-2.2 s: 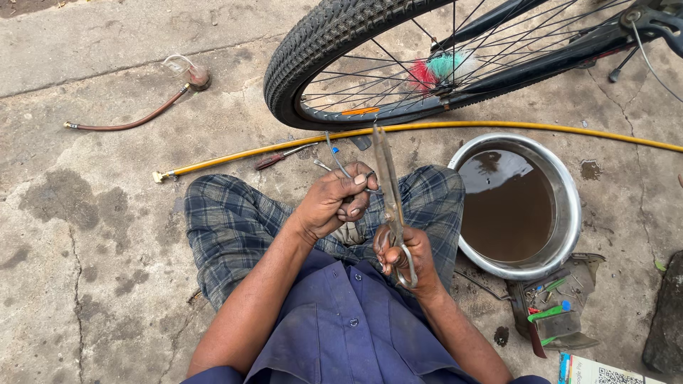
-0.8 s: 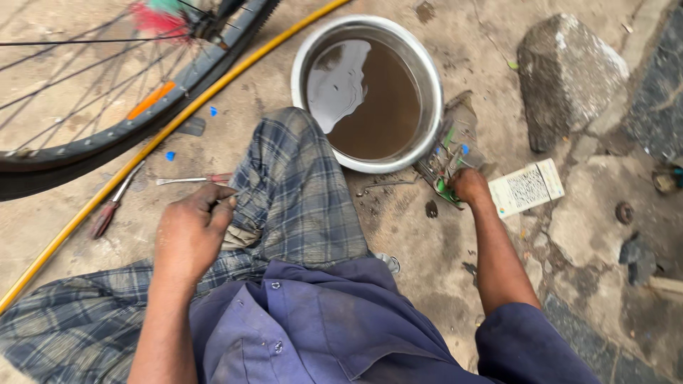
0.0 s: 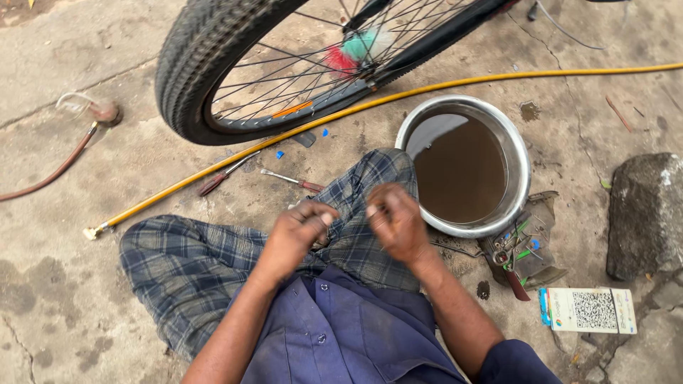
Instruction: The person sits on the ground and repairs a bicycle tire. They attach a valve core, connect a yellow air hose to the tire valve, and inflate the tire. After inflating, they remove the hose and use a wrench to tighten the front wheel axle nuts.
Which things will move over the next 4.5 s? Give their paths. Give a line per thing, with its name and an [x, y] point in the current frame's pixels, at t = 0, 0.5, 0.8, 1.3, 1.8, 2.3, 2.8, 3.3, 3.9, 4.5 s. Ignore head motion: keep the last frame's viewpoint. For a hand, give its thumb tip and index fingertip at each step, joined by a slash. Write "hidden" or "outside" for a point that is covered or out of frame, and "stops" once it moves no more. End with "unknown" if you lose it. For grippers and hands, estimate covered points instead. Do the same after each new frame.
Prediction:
small metal valve core: hidden [207, 265] [223, 255] [245, 240] [248, 222] [259, 201] [252, 202] [279, 206] [286, 203] [292, 202]
thin rubber valve tube: hidden [464, 174] [456, 194] [452, 195] [452, 194] [429, 203] [392, 218] [322, 245] [329, 234] [332, 232]
left hand: [327, 219]/[332, 218] [204, 257]/[199, 239] [221, 245]/[221, 232] [244, 239]/[245, 227] [244, 213]/[249, 215] [259, 210]/[263, 193] [241, 205]/[247, 197] [270, 213]/[272, 204] [278, 210]/[275, 202] [280, 209]/[285, 204]
right hand: [373, 208]/[375, 208] [452, 190]/[456, 185] [445, 201]/[452, 193] [444, 203]/[448, 196] [445, 203]/[447, 195] [434, 121]/[435, 120] [285, 173]/[285, 169] [291, 207]/[289, 195] [296, 206]/[293, 196] [301, 206]/[301, 197]

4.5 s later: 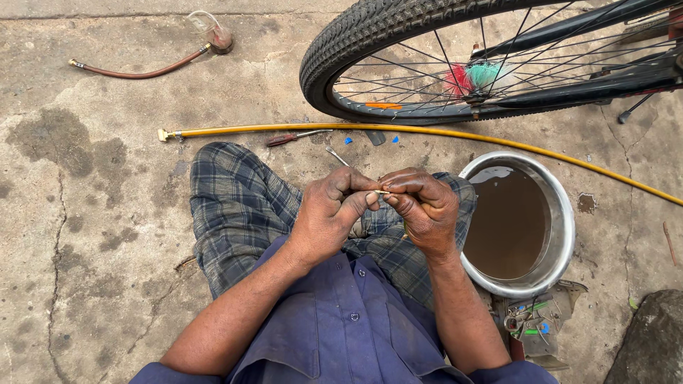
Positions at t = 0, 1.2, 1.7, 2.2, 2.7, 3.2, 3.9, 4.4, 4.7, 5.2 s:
small metal valve core: [381, 192] [375, 207] [380, 209] [385, 211] [379, 206] [388, 218] [403, 226] [394, 220] [389, 216] [388, 218]
thin rubber valve tube: [406, 234] hidden [407, 243] hidden hidden hidden hidden [429, 252] [421, 255] [407, 258]
left hand: [371, 193]/[375, 191] [361, 209]/[369, 229] [367, 221]/[363, 212] [380, 211]/[377, 235] [364, 214]/[352, 215] [380, 220]/[371, 225] [390, 233]/[382, 248] [383, 235]/[377, 219] [373, 222]/[361, 224] [375, 228]/[368, 221]
right hand: [387, 199]/[390, 191] [379, 210]/[380, 200] [378, 206]/[373, 216] [390, 214]/[395, 211] [392, 215]/[387, 210] [396, 226]/[396, 222] [410, 229]/[408, 222] [401, 217]/[401, 230] [400, 223]/[393, 216] [399, 213]/[398, 230]

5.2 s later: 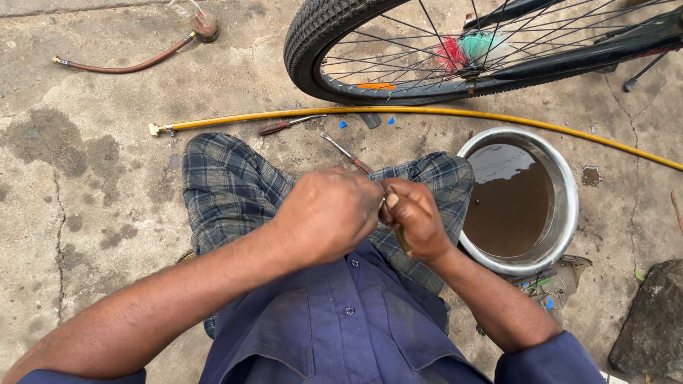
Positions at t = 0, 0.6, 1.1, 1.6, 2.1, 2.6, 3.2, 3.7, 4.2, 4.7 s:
small metal valve core: [382, 202] [380, 201] [379, 202] [378, 203] [382, 207] [371, 195] [379, 208] [367, 127] [358, 73] [344, 70]
left hand: [369, 212]/[362, 205] [370, 209]/[363, 220] [366, 213]/[359, 202] [367, 205]/[361, 219] [374, 216]/[364, 209] [363, 202]/[356, 204] [364, 215]/[360, 208] [338, 181]/[336, 176] [323, 152]/[318, 151] [326, 153]/[319, 153]
right hand: [393, 196]/[393, 213] [383, 204]/[383, 201] [378, 198]/[381, 215] [386, 208]/[383, 197] [391, 207]/[395, 219] [383, 199]/[376, 196] [385, 213]/[387, 217] [358, 181]/[348, 159] [372, 72]/[375, 67] [363, 65]/[365, 62]

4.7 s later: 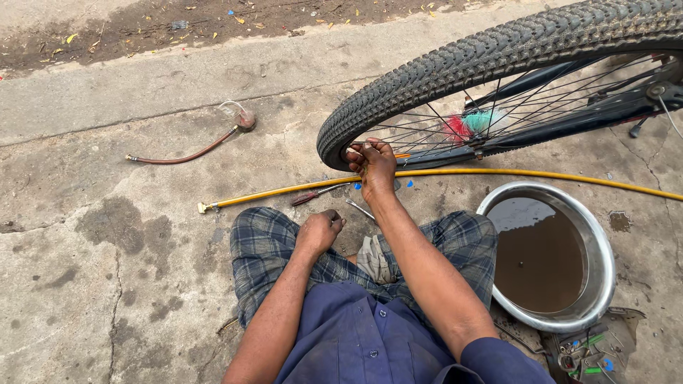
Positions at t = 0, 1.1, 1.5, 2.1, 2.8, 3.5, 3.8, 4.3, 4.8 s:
left hand: [343, 222]/[337, 222] [333, 202]/[339, 211] [308, 195]/[330, 192] [319, 192]/[332, 194] [324, 193]/[337, 196] [325, 195]/[336, 197] [327, 194]/[337, 197] stops
right hand: [367, 144]/[368, 141] [351, 193]/[352, 175] [326, 226]/[327, 215] [361, 144]/[357, 139] [352, 144]/[351, 144] stops

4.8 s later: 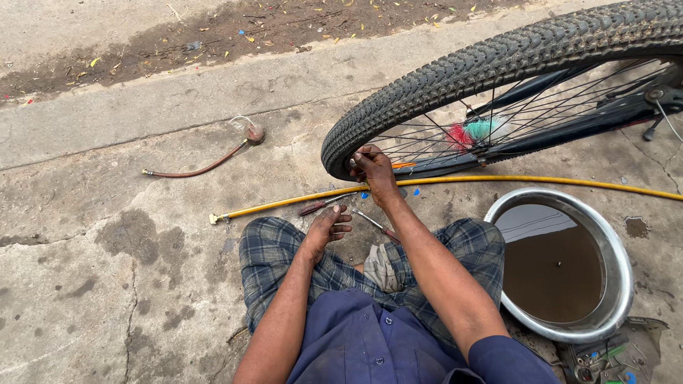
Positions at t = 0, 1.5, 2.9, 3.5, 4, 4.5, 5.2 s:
yellow air hose: [448, 179] [448, 179] [448, 179] [448, 179] [448, 179] [448, 179] [434, 193]
left hand: [336, 206]/[345, 208] [341, 208]/[348, 210] [342, 208]/[347, 210] [344, 210]/[347, 210] [347, 210]/[349, 209] [353, 225]/[352, 219] [357, 204]/[343, 209]
right hand: [357, 154]/[357, 155] [357, 150]/[356, 157] [356, 163]/[356, 151] [358, 154]/[356, 155] [373, 175]/[373, 175] [357, 216]/[359, 192] [378, 202]/[384, 192]

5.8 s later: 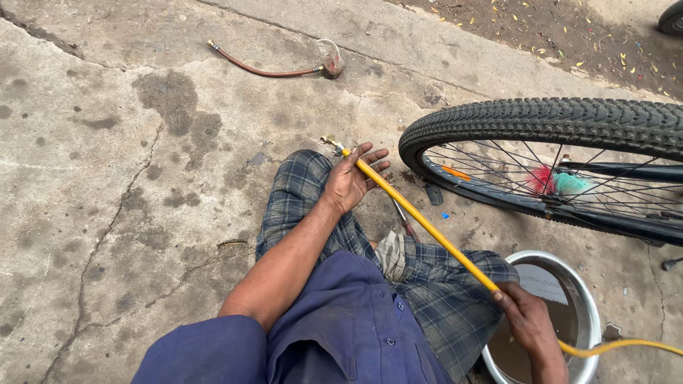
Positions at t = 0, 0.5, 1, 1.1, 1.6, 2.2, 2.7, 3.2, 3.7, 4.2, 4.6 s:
yellow air hose: [486, 282] [453, 329] [477, 361] [476, 364] [480, 357] [477, 355] [480, 358] [475, 356] [483, 363] stops
bicycle front wheel: [555, 171] [555, 171] [555, 171] [549, 164] [520, 169] [506, 170] [497, 171] [489, 171] [492, 172] [497, 173] [498, 176]
left hand: [354, 149]/[370, 147] [421, 197]/[425, 197] [411, 108]/[403, 98] [422, 104]/[422, 101] [404, 135]/[410, 148] [405, 133]/[403, 146] [409, 138]/[402, 149] [410, 136]/[402, 145] [421, 134]/[413, 156] stops
right hand: [495, 294]/[496, 289] [429, 240]/[430, 222] [429, 217]/[432, 207] [429, 217]/[430, 209] [440, 216]/[449, 210] [430, 217]/[441, 208] [425, 222]/[440, 209] [417, 223]/[433, 209] stops

